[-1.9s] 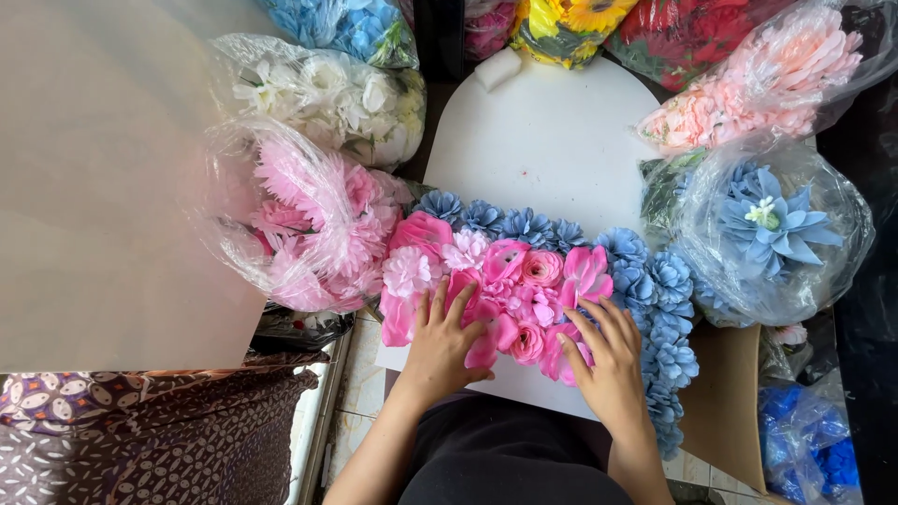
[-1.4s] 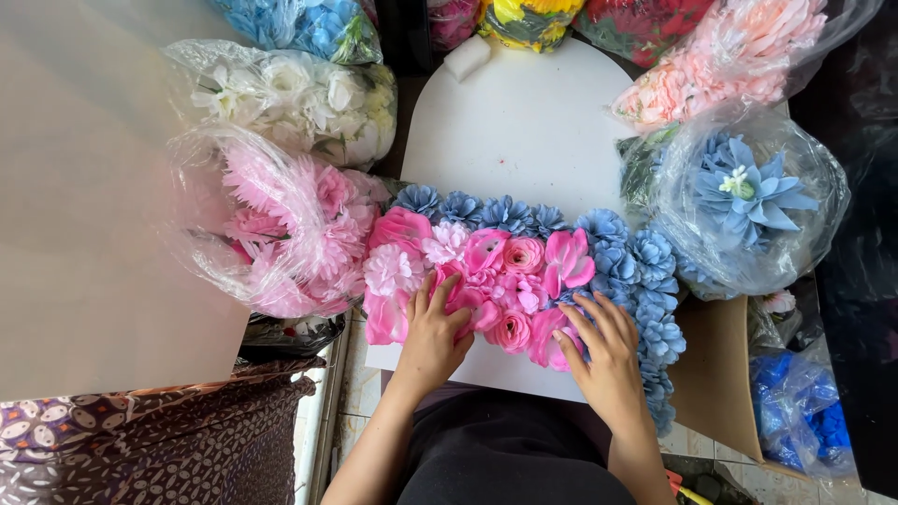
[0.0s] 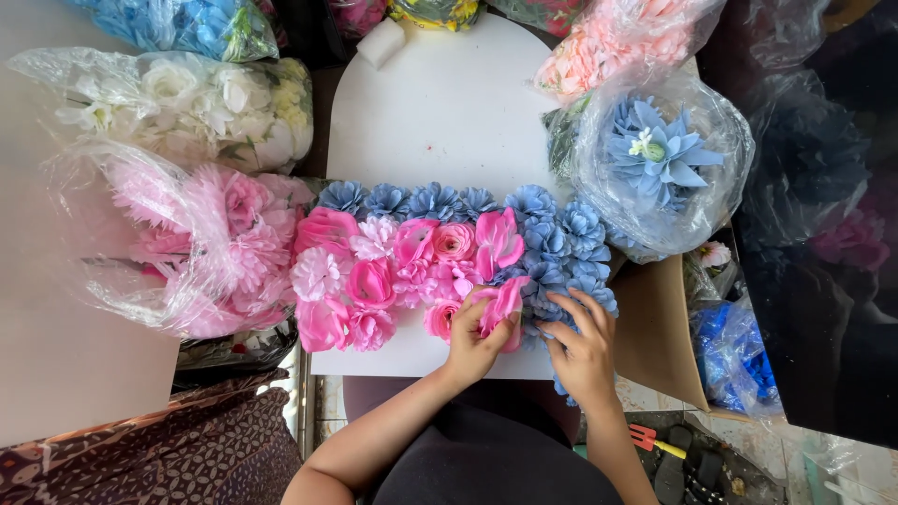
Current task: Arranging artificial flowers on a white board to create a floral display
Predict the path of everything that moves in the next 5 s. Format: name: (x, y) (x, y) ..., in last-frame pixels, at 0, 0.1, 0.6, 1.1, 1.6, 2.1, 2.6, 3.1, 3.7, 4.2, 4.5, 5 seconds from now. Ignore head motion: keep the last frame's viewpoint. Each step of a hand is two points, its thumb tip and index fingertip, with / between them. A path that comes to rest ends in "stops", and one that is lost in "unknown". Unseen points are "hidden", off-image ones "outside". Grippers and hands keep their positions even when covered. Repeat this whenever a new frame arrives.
pink orchid flower: (502, 309) (497, 305) (480, 289) (535, 305) (536, 302) (537, 302) (539, 321) stops
blue fabric flower: (572, 302) (572, 302) (572, 313) (594, 307) (590, 305) (587, 303) (591, 310) (478, 338) (404, 309) (414, 305) (408, 305) (409, 317)
left hand: (517, 316)/(507, 323) (511, 308)/(504, 319) (496, 310)/(491, 321) (538, 328)/(528, 330) (539, 319)/(529, 322) (541, 321)/(531, 325) (561, 377)/(548, 331) (483, 382)/(491, 350) (408, 321)/(407, 307) (413, 328)/(412, 309) (410, 318)/(411, 308) (418, 303)/(421, 282)
right hand: (539, 324)/(539, 329) (542, 328)/(541, 330) (565, 324)/(575, 333) (596, 321)/(618, 328) (595, 318)/(621, 324) (589, 316)/(615, 326) (597, 322)/(609, 326) (483, 368)/(482, 359) (511, 316)/(512, 303) (509, 304)/(513, 287) (471, 289)/(476, 257) (483, 283)/(504, 241)

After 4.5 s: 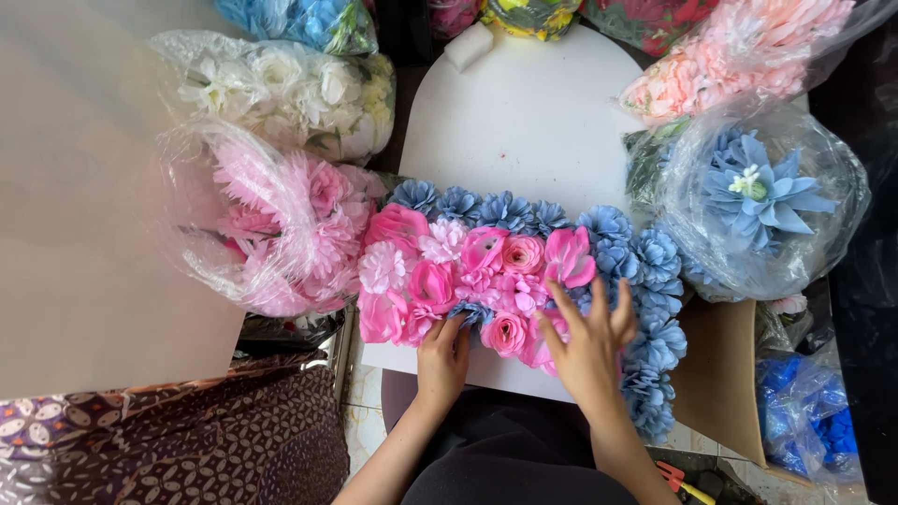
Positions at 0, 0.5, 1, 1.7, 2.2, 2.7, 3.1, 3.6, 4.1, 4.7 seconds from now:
pink orchid flower: (484, 250) (484, 250) (484, 250) (485, 243) (496, 254) (630, 289) (623, 294) (616, 298) (616, 298) (610, 313)
blue fabric flower: hidden hidden (630, 309) (630, 311) (668, 330) (693, 343) (683, 339) (590, 321) (484, 238) (488, 244)
left hand: (468, 328)/(471, 319) (485, 317)/(493, 297) (501, 259)/(485, 229) (470, 252)/(466, 246) (484, 257)/(479, 253) (616, 298)/(610, 304) (616, 298)/(610, 298) (570, 351)/(587, 322) (475, 252)/(469, 246) (480, 254)/(471, 248)
right hand: (536, 309)/(546, 278) (549, 306)/(578, 267) (620, 320)/(646, 301) (625, 313)/(628, 319) (686, 334)/(680, 330) (708, 344)/(702, 342) (701, 340)/(694, 336) (593, 343)/(602, 323) (572, 338)/(578, 318) (614, 330)/(621, 312)

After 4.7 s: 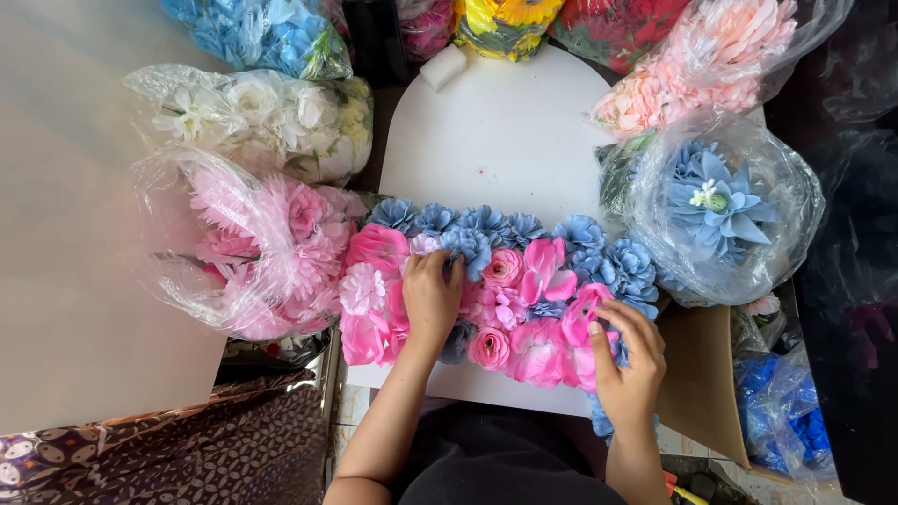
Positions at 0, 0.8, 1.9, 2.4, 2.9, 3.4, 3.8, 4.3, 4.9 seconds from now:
pink orchid flower: (546, 271) (546, 271) (528, 253) (591, 250) (594, 266) stops
blue fabric flower: (595, 269) (595, 269) (643, 267) (639, 271) (642, 271) (621, 287) (555, 267) (559, 253) (558, 264)
left hand: (458, 261)/(450, 256) (546, 278)/(533, 259) (527, 260)/(521, 260) (582, 268)/(580, 266) (590, 287)/(586, 283) (584, 309)/(612, 275) (543, 268)/(555, 254) (539, 246)/(552, 245) (554, 251)/(559, 237)
right hand: (591, 330)/(597, 313) (582, 296)/(582, 280) (599, 303)/(657, 275) (599, 309)/(647, 277) (603, 316)/(653, 278) (617, 328)/(625, 291) (581, 315)/(610, 308) (605, 333)/(610, 327) (586, 321)/(618, 297)

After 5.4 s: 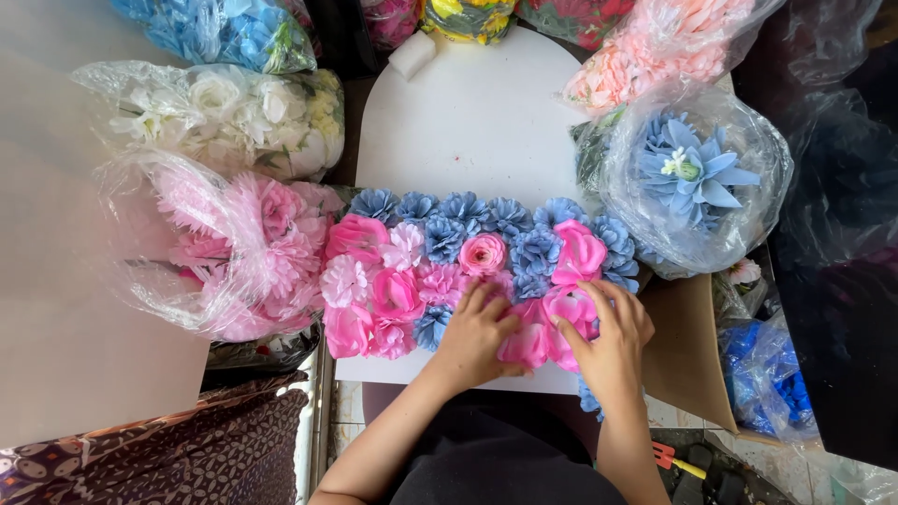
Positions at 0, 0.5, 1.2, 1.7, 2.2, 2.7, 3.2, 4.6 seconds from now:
pink orchid flower: (347, 330) (347, 330) (347, 330) (354, 325) (319, 324) (469, 218) (536, 180) (527, 181)
left hand: (522, 369)/(517, 327) (528, 350)/(515, 330) (377, 331)/(347, 315) (368, 330)/(365, 328) (333, 324)/(324, 333) (466, 231)/(457, 229) (529, 190)/(525, 191) (523, 186)/(518, 187)
right hand: (553, 318)/(576, 286) (605, 307)/(604, 285) (451, 328)/(445, 309) (430, 332)/(414, 316) (500, 303)/(490, 279) (568, 228)/(586, 207) (563, 220)/(569, 214) (509, 269)/(516, 251)

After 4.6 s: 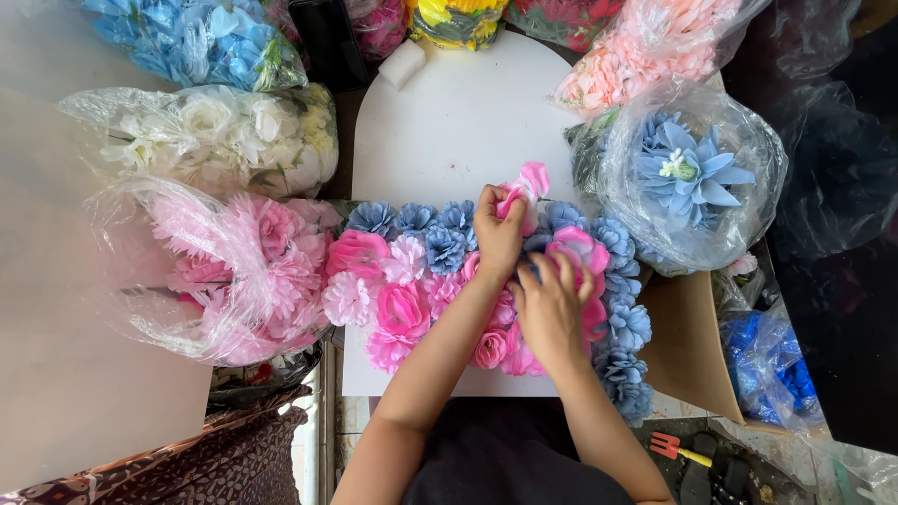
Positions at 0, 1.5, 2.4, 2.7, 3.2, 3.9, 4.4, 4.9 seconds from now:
pink orchid flower: (523, 195) (455, 323) (489, 339) (499, 354) (498, 347) (487, 351) (473, 358) (473, 358)
pink ranunculus flower: (490, 348) (483, 351) (595, 309) (596, 306) (599, 313) (596, 316) (575, 309) (559, 310)
blue fabric flower: (534, 295) (534, 295) (534, 295) (534, 295) (534, 295) (534, 295) (536, 295) (481, 288)
left hand: (520, 200)/(514, 201) (447, 332)/(443, 328) (479, 348)/(477, 344) (500, 365)/(500, 353) (478, 341)/(479, 344) (482, 370)/(477, 365) (532, 302)/(532, 305) (473, 287)/(464, 297)
right hand: (510, 284)/(517, 266) (483, 351)/(487, 335) (603, 299)/(609, 314) (604, 296)/(613, 312) (607, 304)/(615, 321) (605, 310)/(613, 324) (586, 303)/(585, 312) (564, 302)/(564, 305)

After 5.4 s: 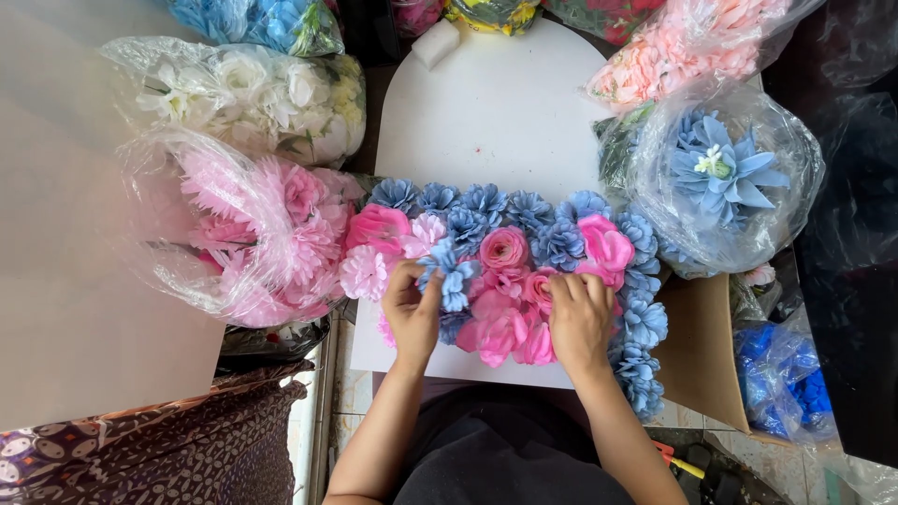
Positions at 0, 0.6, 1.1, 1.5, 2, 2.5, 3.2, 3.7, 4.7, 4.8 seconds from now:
blue fabric flower: (448, 274) (358, 309) (367, 311) (371, 310) (367, 311) (361, 314) (346, 315) (370, 305) (353, 310) (353, 310)
left hand: (446, 270)/(438, 280) (358, 308)/(354, 321) (361, 309)/(355, 318) (365, 306)/(364, 318) (365, 311)/(362, 310) (338, 304)/(332, 298) (348, 317)/(343, 303) (366, 310)/(365, 304) (432, 295)/(426, 278) (424, 289)/(420, 277)
right hand: (543, 284)/(547, 282) (536, 287)/(544, 276) (457, 319)/(450, 313) (452, 321)/(459, 316) (453, 322)/(463, 308) (455, 321)/(456, 310) (460, 318)/(457, 310) (467, 317)/(456, 315) (470, 313)/(458, 314) (474, 313)/(469, 320)

